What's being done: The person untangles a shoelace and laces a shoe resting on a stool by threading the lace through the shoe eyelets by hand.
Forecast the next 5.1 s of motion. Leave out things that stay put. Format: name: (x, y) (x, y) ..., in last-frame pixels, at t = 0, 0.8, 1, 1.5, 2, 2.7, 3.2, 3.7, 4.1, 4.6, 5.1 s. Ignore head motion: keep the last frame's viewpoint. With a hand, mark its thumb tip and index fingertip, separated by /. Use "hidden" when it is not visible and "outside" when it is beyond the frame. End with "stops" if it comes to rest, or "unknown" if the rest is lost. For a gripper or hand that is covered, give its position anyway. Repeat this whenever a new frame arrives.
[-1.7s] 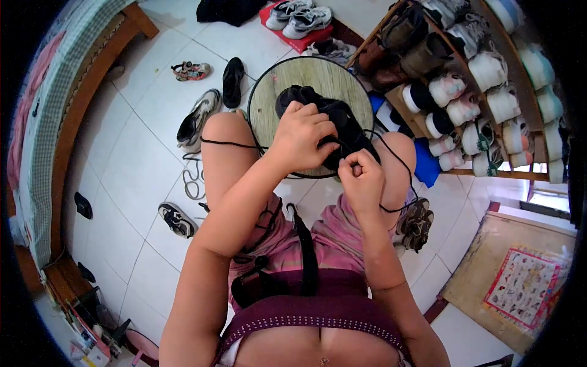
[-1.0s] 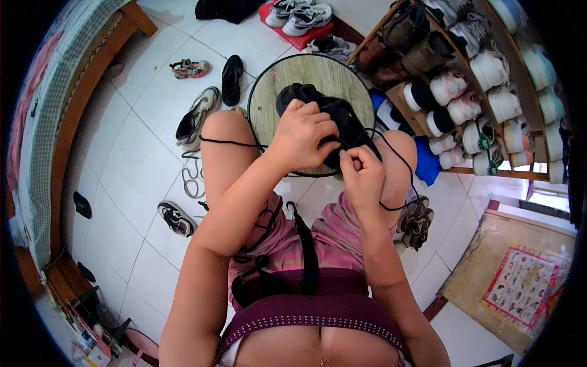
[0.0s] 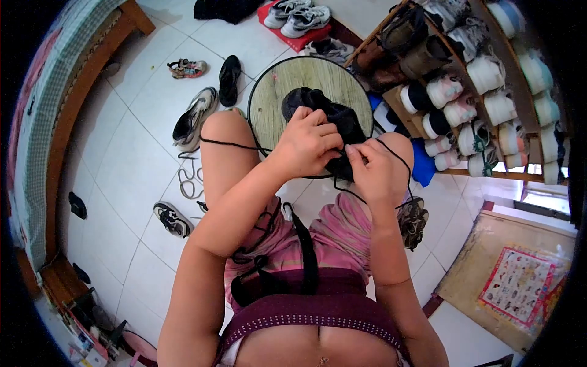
black sneaker: (332, 127) (342, 139) (345, 142) (340, 141) (349, 142) (365, 143) (365, 143) (365, 143) (367, 148) (351, 150) (350, 149)
black shoelace: (346, 150) (394, 152) (396, 155) (319, 176) (369, 153) (362, 199) (359, 192) (413, 165) (411, 185) (385, 142) (376, 141)
left hand: (336, 155)/(335, 148) (334, 154)/(330, 147) (336, 157)/(334, 150) (295, 180)/(288, 170) (348, 153)/(365, 139) (336, 223)/(350, 201) (347, 201)/(341, 228) (229, 128)/(225, 146) (365, 139)/(377, 127) (355, 143)/(363, 132) (356, 142)/(368, 133)

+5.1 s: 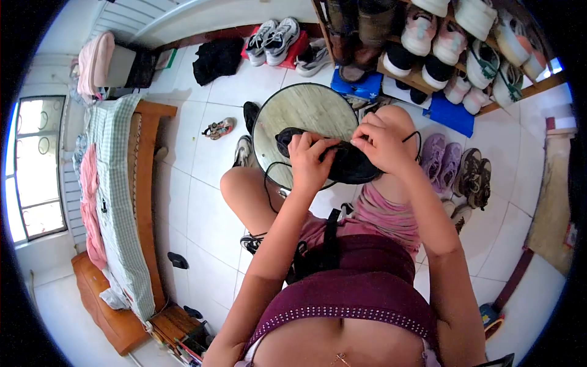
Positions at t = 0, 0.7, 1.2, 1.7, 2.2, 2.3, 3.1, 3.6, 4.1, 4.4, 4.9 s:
black sneaker: (332, 158) (331, 158) (331, 160) (331, 160) (323, 158) (324, 157) (320, 133) (324, 136) (320, 139) (320, 134) (325, 140)
black shoelace: (345, 143) (341, 145) (338, 145) (338, 144) (335, 137) (336, 134) (325, 130) (366, 144) (323, 140) (320, 140) (389, 146)
left hand: (330, 152)/(334, 141) (331, 154)/(330, 145) (332, 154)/(331, 145) (334, 148)/(331, 142) (332, 140)/(329, 132) (332, 137)/(330, 130) (306, 114)/(304, 112) (311, 117)/(307, 113) (305, 144)/(294, 145) (303, 141)/(294, 144) (302, 134)/(293, 126)
right hand: (355, 142)/(357, 136) (353, 144)/(355, 142) (351, 145)/(352, 142) (350, 145)/(345, 139) (346, 150)/(340, 146) (345, 149)/(341, 144) (379, 171)/(382, 170) unknown

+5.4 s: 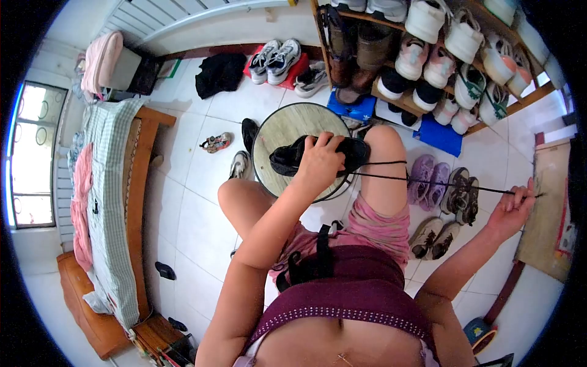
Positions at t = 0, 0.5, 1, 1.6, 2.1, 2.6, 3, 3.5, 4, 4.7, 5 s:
black sneaker: (320, 156) (319, 157) (319, 157) (321, 164) stops
black shoelace: (381, 175) (350, 159) (316, 149) (327, 147) (321, 155) (314, 155) (321, 152) (325, 143) (318, 136) stops
left hand: (339, 167)/(341, 159) (189, 183)/(194, 184) (292, 153)/(282, 140) (316, 163)/(314, 155) (316, 173)/(311, 167) (316, 169)/(312, 158) (318, 158)/(315, 150) (319, 143)/(318, 139) (315, 139)/(314, 135) stops
right hand: (534, 198)/(530, 177) (534, 193)/(531, 177) (387, 136)/(378, 125) (338, 146)/(337, 143) (334, 155)/(330, 152) (326, 156)/(322, 151) (327, 147)/(326, 146) (331, 145)/(329, 142) (325, 147)/(323, 141) (332, 151)/(329, 143) (324, 146)/(321, 139)

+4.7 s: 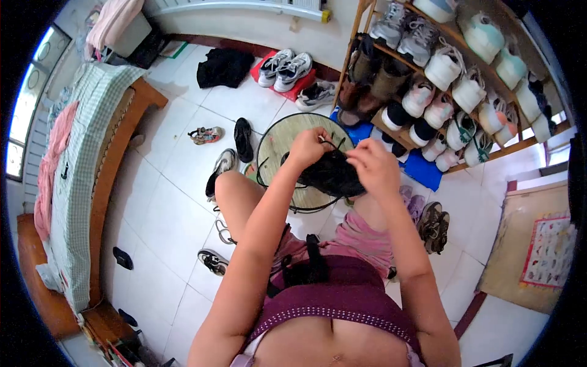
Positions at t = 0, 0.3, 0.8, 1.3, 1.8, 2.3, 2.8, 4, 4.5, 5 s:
black sneaker: (328, 172) (325, 174) (331, 171) (333, 168) (339, 167) (339, 167) (336, 166) (329, 166) stops
black shoelace: (338, 148) (334, 147) (360, 158) (374, 179) (340, 185) (376, 180) (339, 154) (310, 148) (385, 165) (338, 182)
left hand: (328, 146)/(325, 142) (329, 147)/(325, 144) (327, 145)/(324, 141) (323, 144)/(322, 140) (332, 122)/(328, 133) (340, 191)/(335, 188) (331, 168)/(327, 160) (237, 132)/(241, 137) (332, 176)/(333, 164) (327, 169)/(325, 170)
right hand: (354, 162)/(353, 153) (341, 157)/(341, 150) (463, 181)/(455, 184) (523, 202)/(521, 197) (267, 257)/(263, 250) (390, 200)/(379, 202) (349, 155)/(352, 156) (357, 205)/(357, 210) (498, 223)/(485, 219) (384, 188)/(383, 172)

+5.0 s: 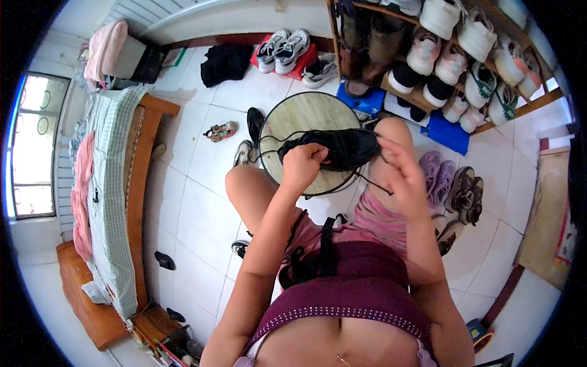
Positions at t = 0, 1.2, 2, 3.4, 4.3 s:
black sneaker: (331, 150) (334, 136) (335, 138) (328, 141) (322, 143)
black shoelace: (335, 165) (333, 140) (330, 143) (310, 150) (287, 160)
left hand: (325, 151)/(325, 152) (321, 138)/(326, 140) (324, 142)/(329, 140) (266, 151)/(273, 154) (237, 168)/(234, 162)
right hand: (382, 168)/(380, 149) (346, 153)/(347, 148) (341, 147)/(343, 147) (359, 128)/(351, 116) (348, 135)/(354, 133)

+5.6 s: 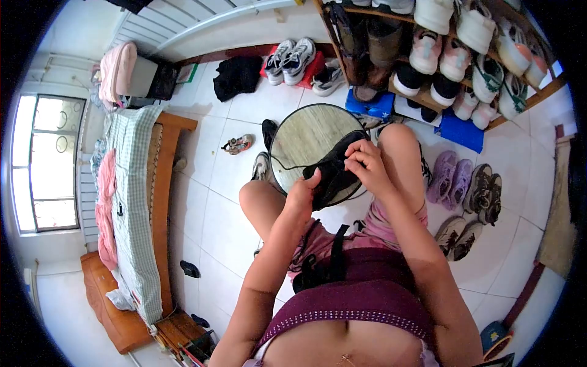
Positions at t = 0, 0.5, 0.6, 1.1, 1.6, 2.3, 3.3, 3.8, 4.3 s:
black sneaker: (336, 168) (335, 170) (335, 170) (332, 169) (331, 173) (336, 180) (336, 169) (339, 171) (341, 171)
black shoelace: (328, 164) (328, 170) (329, 171) (325, 172) (324, 174) (312, 177) (332, 180) (336, 190) (338, 180)
left hand: (318, 166)/(326, 173) (316, 167)/(336, 171) (316, 169)/(335, 171) (310, 171)/(328, 170) (319, 173)/(332, 180) (339, 185)/(335, 184) (319, 163)/(329, 170) (317, 165)/(335, 166) (321, 167)/(334, 163)
right hand: (348, 163)/(352, 166) (345, 173)/(347, 166) (340, 179)/(341, 169) (337, 182)/(339, 177) (336, 172)/(339, 167) (319, 169)/(318, 163) (343, 189)/(349, 184) (348, 198)/(349, 189) (337, 188)/(347, 188)

